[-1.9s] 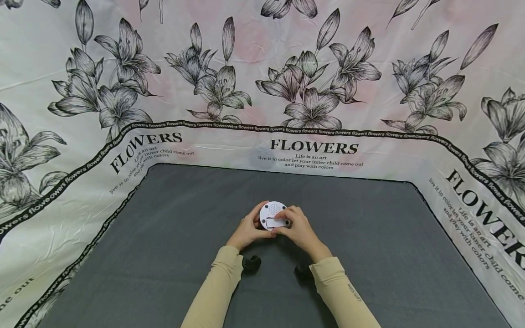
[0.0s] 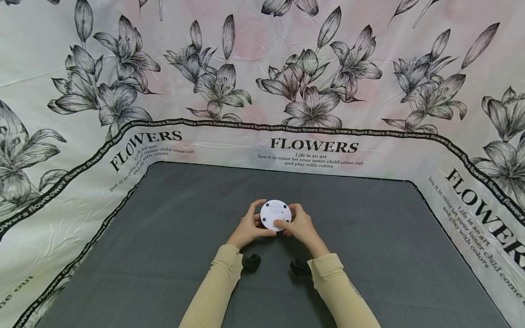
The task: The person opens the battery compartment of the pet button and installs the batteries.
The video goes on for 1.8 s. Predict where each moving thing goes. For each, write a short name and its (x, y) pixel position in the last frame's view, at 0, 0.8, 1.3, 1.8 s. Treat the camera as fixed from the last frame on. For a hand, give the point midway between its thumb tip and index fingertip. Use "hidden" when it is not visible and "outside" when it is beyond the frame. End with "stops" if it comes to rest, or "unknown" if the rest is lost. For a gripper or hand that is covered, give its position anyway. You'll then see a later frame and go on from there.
pink and white round pet button: (275, 215) (282, 207) (283, 205) (283, 212)
left hand: (275, 216) (276, 202) (278, 206) (284, 213)
right hand: (285, 213) (298, 202) (296, 203) (292, 212)

